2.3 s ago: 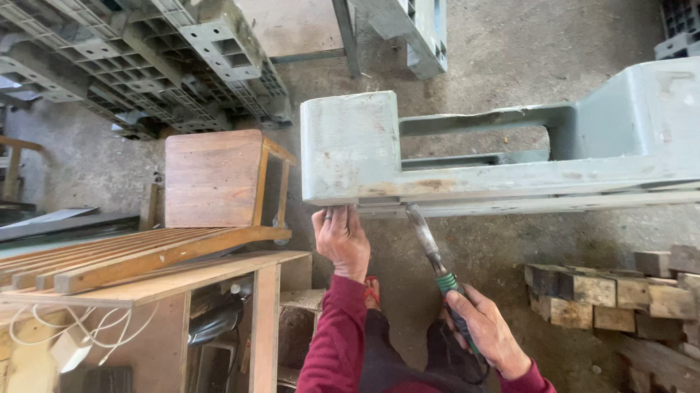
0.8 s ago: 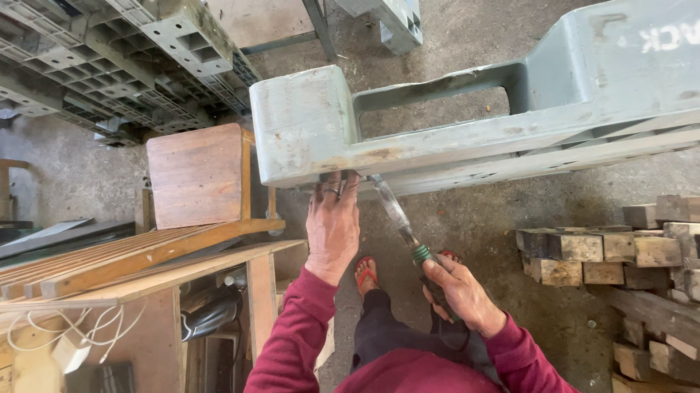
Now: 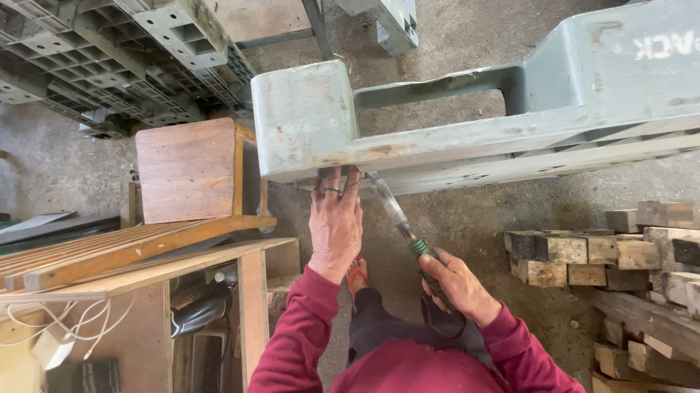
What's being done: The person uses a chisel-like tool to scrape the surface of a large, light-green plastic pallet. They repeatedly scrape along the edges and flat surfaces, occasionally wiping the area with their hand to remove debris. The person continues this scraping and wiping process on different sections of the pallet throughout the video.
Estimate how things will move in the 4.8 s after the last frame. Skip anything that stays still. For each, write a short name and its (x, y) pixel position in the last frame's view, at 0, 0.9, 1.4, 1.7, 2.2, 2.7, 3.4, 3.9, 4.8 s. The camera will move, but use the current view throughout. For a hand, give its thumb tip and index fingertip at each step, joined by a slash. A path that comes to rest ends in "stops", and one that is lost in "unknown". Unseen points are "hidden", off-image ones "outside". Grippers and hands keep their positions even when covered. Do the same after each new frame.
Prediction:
right hand: (425, 256)/(422, 270) (433, 256)/(426, 271) (432, 255)/(430, 271) (432, 256)/(429, 269) (429, 258)/(427, 269) (434, 262)/(428, 273) (435, 256)/(436, 273) (435, 256)/(431, 269) (434, 269)/(432, 271)

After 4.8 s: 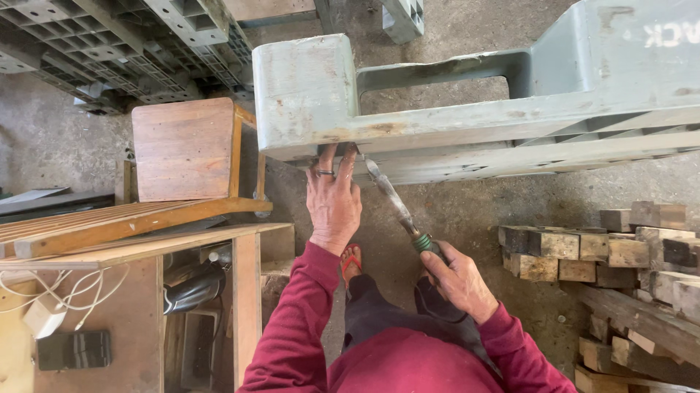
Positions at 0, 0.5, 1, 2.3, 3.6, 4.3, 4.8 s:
left hand: (350, 187)/(352, 148) (357, 188)/(348, 155) (408, 290)/(409, 253) (398, 150)/(395, 105) (398, 157)/(394, 114) (389, 150)/(382, 107) (394, 150)/(386, 108)
right hand: (426, 255)/(423, 257) (429, 250)/(427, 261) (428, 249)/(422, 253) (418, 259)/(415, 256) (430, 258)/(430, 250) (438, 242)/(439, 230) (435, 246)/(440, 240)

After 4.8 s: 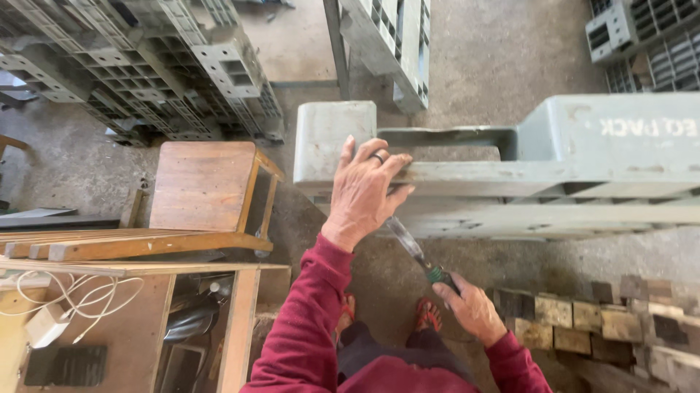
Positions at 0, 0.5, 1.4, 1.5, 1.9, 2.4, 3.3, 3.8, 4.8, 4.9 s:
left hand: (410, 191)/(406, 158) (414, 192)/(412, 159) (418, 191)/(414, 160) (417, 191)/(413, 159) (400, 193)/(414, 155) (352, 219)/(337, 208) (381, 210)/(370, 193) stops
right hand: (438, 286)/(442, 283) (425, 300)/(427, 300) (414, 302)/(421, 293) (414, 302)/(421, 294) (419, 294)/(425, 288) (422, 297)/(431, 284) (426, 296)/(435, 289) (431, 300)/(439, 287) (433, 288)/(441, 280) (432, 288)/(441, 281)

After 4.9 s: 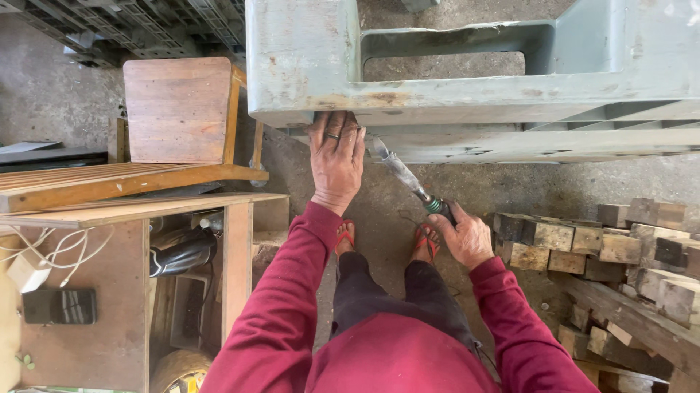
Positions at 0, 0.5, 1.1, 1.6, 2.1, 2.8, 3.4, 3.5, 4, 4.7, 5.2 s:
right hand: (432, 217)/(444, 207) (430, 216)/(443, 203) (428, 216)/(441, 208) (410, 231)/(422, 231) (405, 228)/(414, 224) (410, 224)/(421, 222) (412, 215)/(422, 215) (411, 214)/(421, 214) (410, 213)/(420, 211) (410, 227)/(421, 221) (411, 222)/(424, 221)

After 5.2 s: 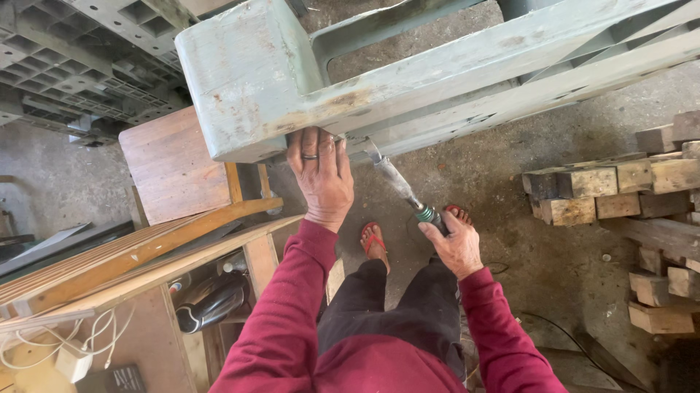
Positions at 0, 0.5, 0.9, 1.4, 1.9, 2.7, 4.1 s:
right hand: (422, 225)/(437, 221) (428, 218)/(441, 214) (437, 211)/(453, 206) (460, 206)/(481, 205) (439, 223)/(446, 206) (433, 206)/(438, 190) (433, 200)/(435, 186)

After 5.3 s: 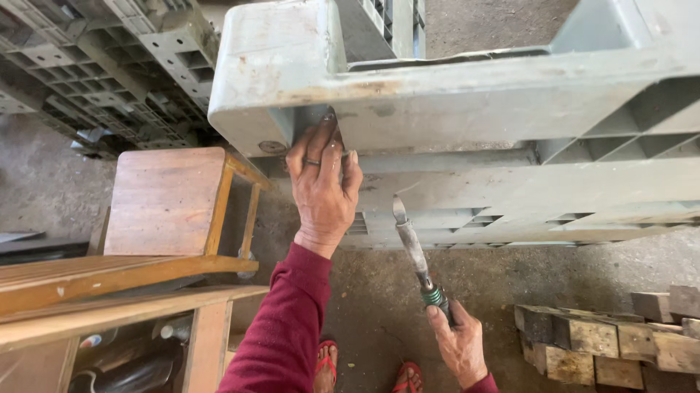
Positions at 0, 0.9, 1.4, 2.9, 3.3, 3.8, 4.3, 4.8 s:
left hand: (351, 155)/(343, 131) (353, 158)/(350, 131) (359, 173)/(357, 156) (382, 186)/(388, 168) (358, 196)/(351, 193) (375, 199)/(369, 185) (407, 206)/(418, 186) (532, 176)/(508, 182)
right hand: (431, 308)/(436, 310) (401, 340)/(408, 326) (412, 332)/(422, 324) (438, 356)/(443, 352) (438, 353)/(444, 350) (432, 351)/(436, 344) (448, 353)/(450, 345) (474, 382)/(479, 374)

